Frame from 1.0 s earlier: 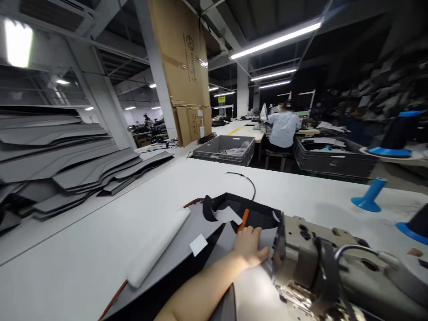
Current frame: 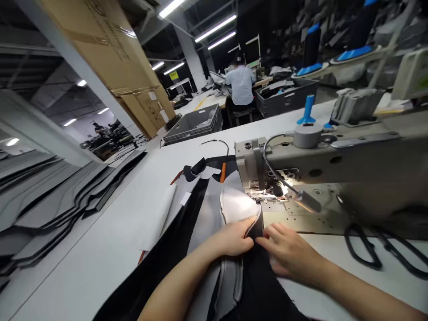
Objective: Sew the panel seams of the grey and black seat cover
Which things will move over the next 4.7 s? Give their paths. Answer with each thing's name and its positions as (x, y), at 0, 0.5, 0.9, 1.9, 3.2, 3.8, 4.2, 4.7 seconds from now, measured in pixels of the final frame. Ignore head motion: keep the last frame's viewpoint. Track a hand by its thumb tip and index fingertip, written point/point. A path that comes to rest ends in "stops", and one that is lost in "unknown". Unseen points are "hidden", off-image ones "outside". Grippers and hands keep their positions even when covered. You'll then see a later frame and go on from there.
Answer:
grey and black seat cover: (209, 232) (217, 231) (221, 227) (221, 228) (216, 220) (217, 222) (215, 225) (214, 227)
left hand: (250, 242)/(261, 224) (251, 238)/(256, 214) (255, 240)/(260, 216) (257, 240)/(261, 215) (250, 230)/(259, 211) (256, 232)/(261, 209) (241, 216)/(244, 212) (241, 243)/(255, 217)
right hand: (269, 251)/(262, 247) (267, 260)/(263, 260) (279, 249)/(275, 255) (275, 243)/(277, 253) (281, 249)/(261, 240) (292, 241)/(264, 231) (272, 244)/(255, 238) (273, 238)/(258, 236)

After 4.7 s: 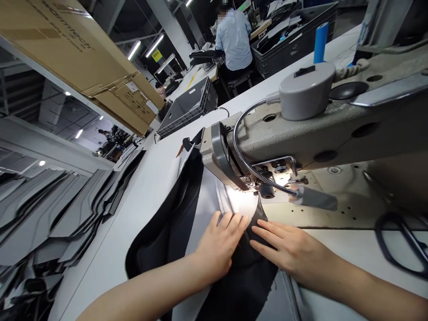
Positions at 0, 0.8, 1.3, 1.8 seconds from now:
grey and black seat cover: (201, 236) (209, 231) (203, 229) (210, 234)
left hand: (236, 247)/(249, 215) (250, 215)/(257, 203) (230, 210)/(235, 202) (244, 221)/(250, 219)
right hand: (269, 244)/(253, 241) (273, 225)/(254, 221) (264, 247)/(253, 237) (260, 242)/(246, 227)

